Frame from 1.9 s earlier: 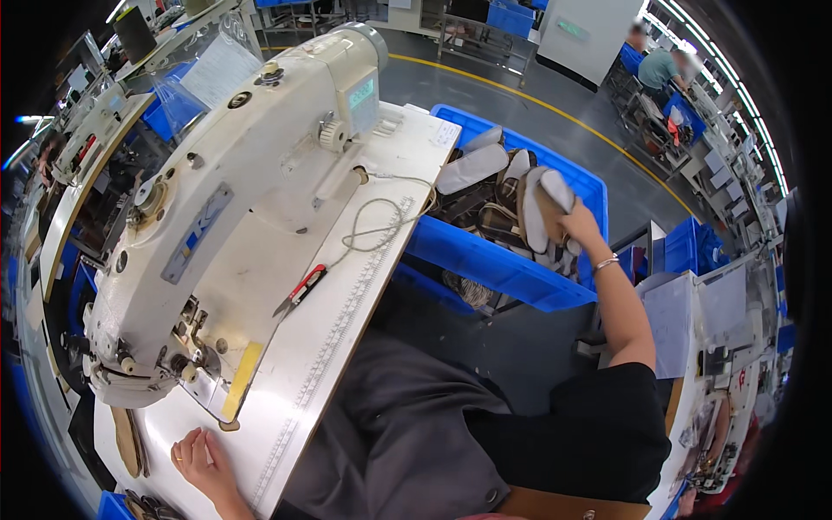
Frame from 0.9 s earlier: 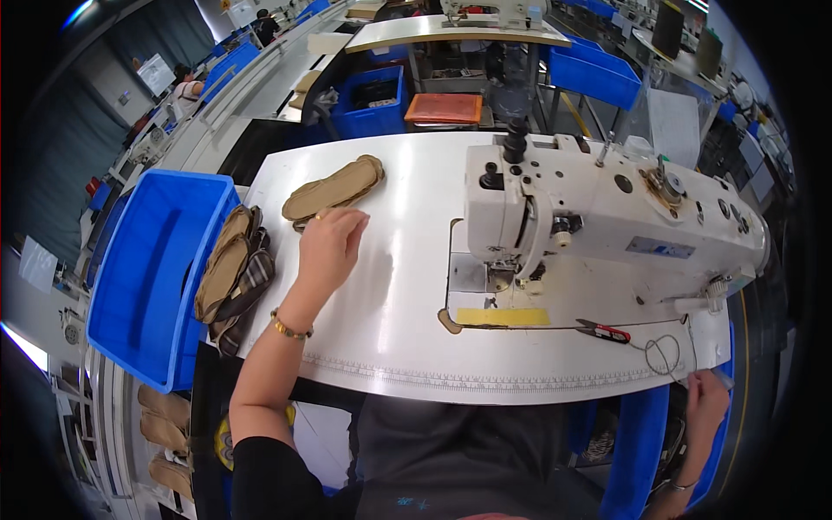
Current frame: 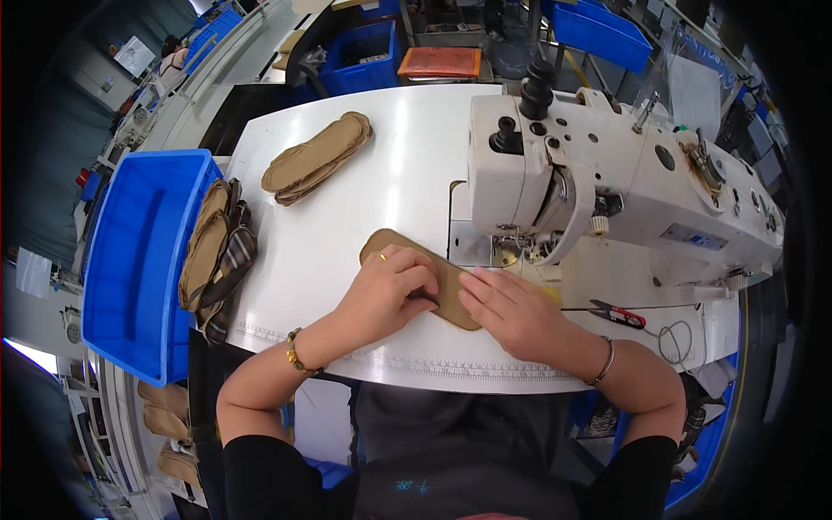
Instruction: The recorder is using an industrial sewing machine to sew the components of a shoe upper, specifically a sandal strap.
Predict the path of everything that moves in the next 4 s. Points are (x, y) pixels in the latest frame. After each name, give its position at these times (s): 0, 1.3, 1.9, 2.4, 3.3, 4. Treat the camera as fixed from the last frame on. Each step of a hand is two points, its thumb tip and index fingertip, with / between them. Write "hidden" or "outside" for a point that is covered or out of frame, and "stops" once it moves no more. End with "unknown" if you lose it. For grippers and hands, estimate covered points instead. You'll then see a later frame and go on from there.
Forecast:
tan oval fabric panel: (426, 277) (408, 279) (400, 285) (437, 283) stops
dark plaid fabric upper with tan lining: (208, 238) (216, 220) (194, 242) (397, 279) (480, 391) (436, 399)
left hand: (427, 308)/(429, 290) (219, 226)/(205, 217) (173, 219)/(179, 216) (351, 261)/(346, 237) (461, 383)/(444, 375) (394, 341)/(389, 358)
right hand: (486, 318)/(471, 297) (492, 314)/(483, 292) (492, 310)/(487, 292) (472, 382)/(462, 356) (473, 381)/(477, 381) (489, 390)/(493, 387)

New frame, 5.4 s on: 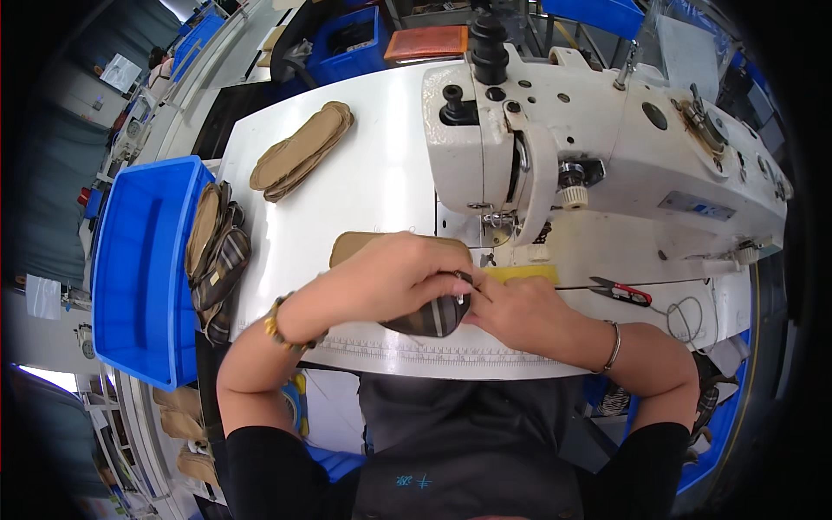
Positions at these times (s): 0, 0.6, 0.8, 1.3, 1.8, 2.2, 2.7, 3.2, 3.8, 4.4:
tan oval fabric panel: (394, 251) (397, 246) (396, 245) (396, 246) (393, 246) (396, 246) (408, 227) (402, 222) (399, 218) (395, 217)
dark plaid fabric upper with tan lining: (419, 305) (401, 270) (399, 270) (403, 275) (402, 276) (403, 278) (418, 258) (417, 254) (413, 248) (411, 245)
left hand: (454, 274)/(459, 259) (462, 236)/(464, 228) (463, 236)/(465, 227) (462, 245)/(461, 237) (463, 247)/(462, 237) (461, 247)/(457, 236) (463, 211)/(476, 196) (463, 208)/(479, 190) (474, 253)/(482, 230) (472, 233)/(474, 221)
right hand: (470, 320)/(471, 289) (482, 290)/(477, 276) (484, 279)/(477, 267) (484, 299)/(472, 278) (484, 300)/(473, 279) (487, 307)/(473, 279) (505, 273)/(492, 241) (508, 272)/(492, 239) (492, 244)/(490, 238) (490, 244)/(489, 242)

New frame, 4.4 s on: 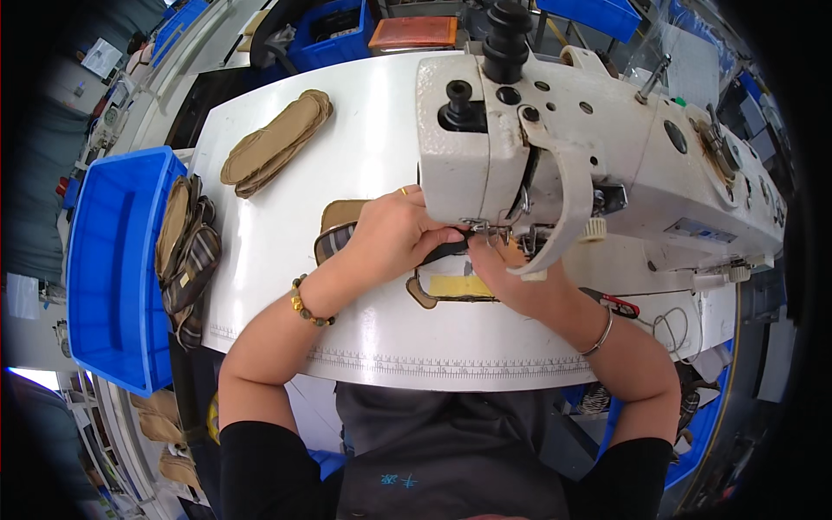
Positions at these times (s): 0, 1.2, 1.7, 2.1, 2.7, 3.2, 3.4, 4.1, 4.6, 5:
tan oval fabric panel: (374, 224) (369, 232) (369, 248) (372, 269) (378, 301) (383, 307) (385, 304) (400, 326) (408, 317) (443, 307)
dark plaid fabric upper with tan lining: (390, 248) (392, 256) (397, 270) (395, 287) (407, 299) (417, 306) (412, 301) (431, 311) (434, 302) (423, 295)
left hand: (456, 237)/(459, 224) (447, 240)/(451, 222) (447, 235)/(454, 217) (440, 234)/(447, 213) (444, 230)/(442, 203) (450, 232)/(440, 208) (447, 233)/(436, 213) (433, 265)/(465, 244) (433, 251)/(445, 232) (423, 238)/(424, 222)
right hand: (475, 248)/(473, 246) (480, 278)/(465, 253) (478, 282)/(464, 255) (474, 288)/(474, 279) (456, 311)/(449, 291) (457, 330)/(467, 321) (458, 303)/(465, 295) (467, 302)/(471, 295) (473, 293)/(474, 280) (461, 316)/(469, 303)

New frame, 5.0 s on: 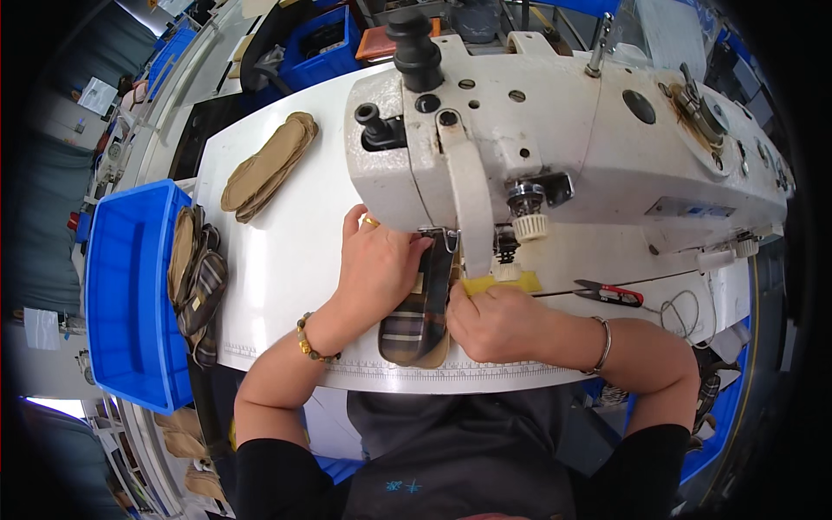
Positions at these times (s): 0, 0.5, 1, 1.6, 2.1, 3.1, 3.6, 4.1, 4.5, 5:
tan oval fabric panel: (439, 312) (437, 304) (438, 294) (397, 265) (398, 265) (419, 255) (429, 261) (430, 258) hidden hidden
dark plaid fabric upper with tan lining: (419, 302) (431, 298) (435, 281) (424, 268) (422, 267) (432, 255) (432, 254) (434, 250) (434, 261) (439, 258)
left hand: (414, 246)/(413, 230) (427, 291)/(454, 261) (427, 299)/(450, 255) (426, 327)/(449, 299) (439, 327)/(458, 302) (423, 286)/(436, 267) (418, 277)/(425, 266) (426, 273)/(433, 268) (437, 310)/(448, 276) (439, 303)/(449, 284)
right hand: (458, 319)/(464, 306) (469, 337)/(466, 311) (474, 322)/(468, 298) (464, 346)/(464, 332) (463, 360)/(469, 351) (469, 302)/(471, 296) (475, 281)/(474, 274) (476, 277)/(478, 273) (473, 300)/(477, 296) (484, 319)/(478, 306)

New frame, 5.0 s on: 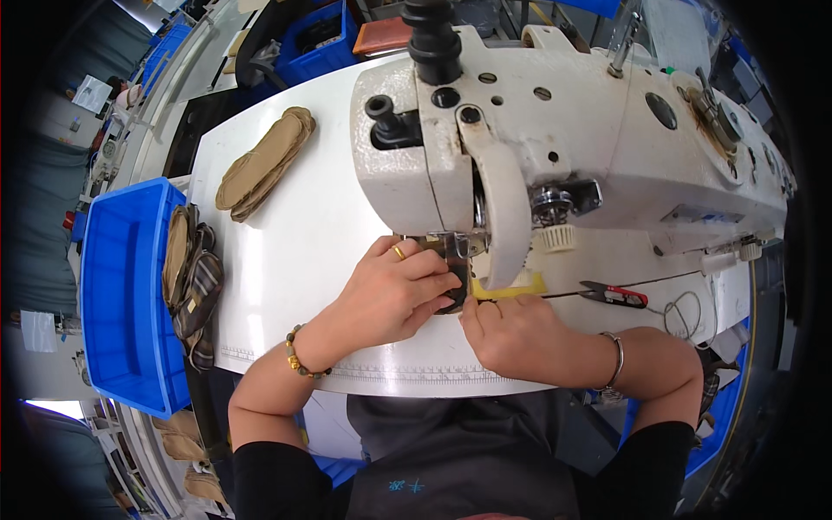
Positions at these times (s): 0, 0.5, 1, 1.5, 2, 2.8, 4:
tan oval fabric panel: hidden hidden hidden hidden (408, 196) (403, 190) (385, 185)
dark plaid fabric upper with tan lining: (442, 257) (440, 253) (442, 238) (431, 241) (433, 236) (416, 200) (402, 203)
left hand: (442, 304)/(453, 285) (442, 299)/(454, 281) (438, 281)/(455, 258) (420, 240)/(403, 204) (424, 268)/(423, 229) (432, 247)/(433, 243) (446, 272)/(454, 243)
right hand: (487, 320)/(482, 306) (474, 324)/(479, 318) (474, 299)/(468, 283) (473, 279)/(466, 267) (475, 262)/(469, 249) (476, 248)/(474, 236) (480, 262)/(478, 263)

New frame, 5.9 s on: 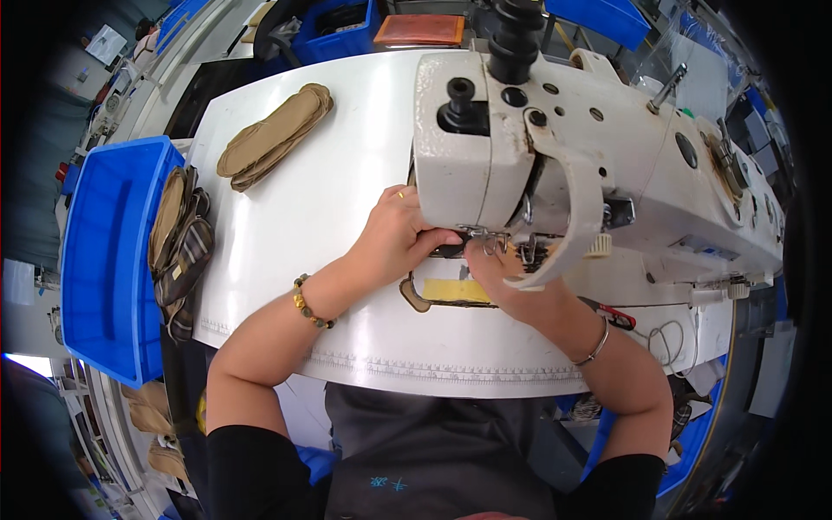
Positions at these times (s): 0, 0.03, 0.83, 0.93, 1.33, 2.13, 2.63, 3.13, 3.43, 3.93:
dark plaid fabric upper with tan lining: (435, 234) (436, 234) (431, 178) (427, 180) (441, 239) (440, 240) (441, 241) (437, 239) (435, 238) (360, 186)
left hand: (456, 240)/(456, 231) (457, 240)/(456, 230) (459, 242)/(454, 231) (456, 244)/(455, 229) (447, 248)/(457, 229) (449, 247)/(458, 230) (446, 255)/(455, 235) (449, 242)/(458, 212) (450, 234)/(457, 211) (444, 240)/(451, 210)
right hand: (479, 260)/(469, 250) (483, 260)/(471, 250) (488, 260)/(487, 255) (489, 262)/(481, 248) (493, 282)/(477, 257) (480, 261)/(474, 248) (478, 273)/(477, 267) (474, 263)/(479, 268) (472, 266)/(479, 267) (472, 279)/(465, 264)

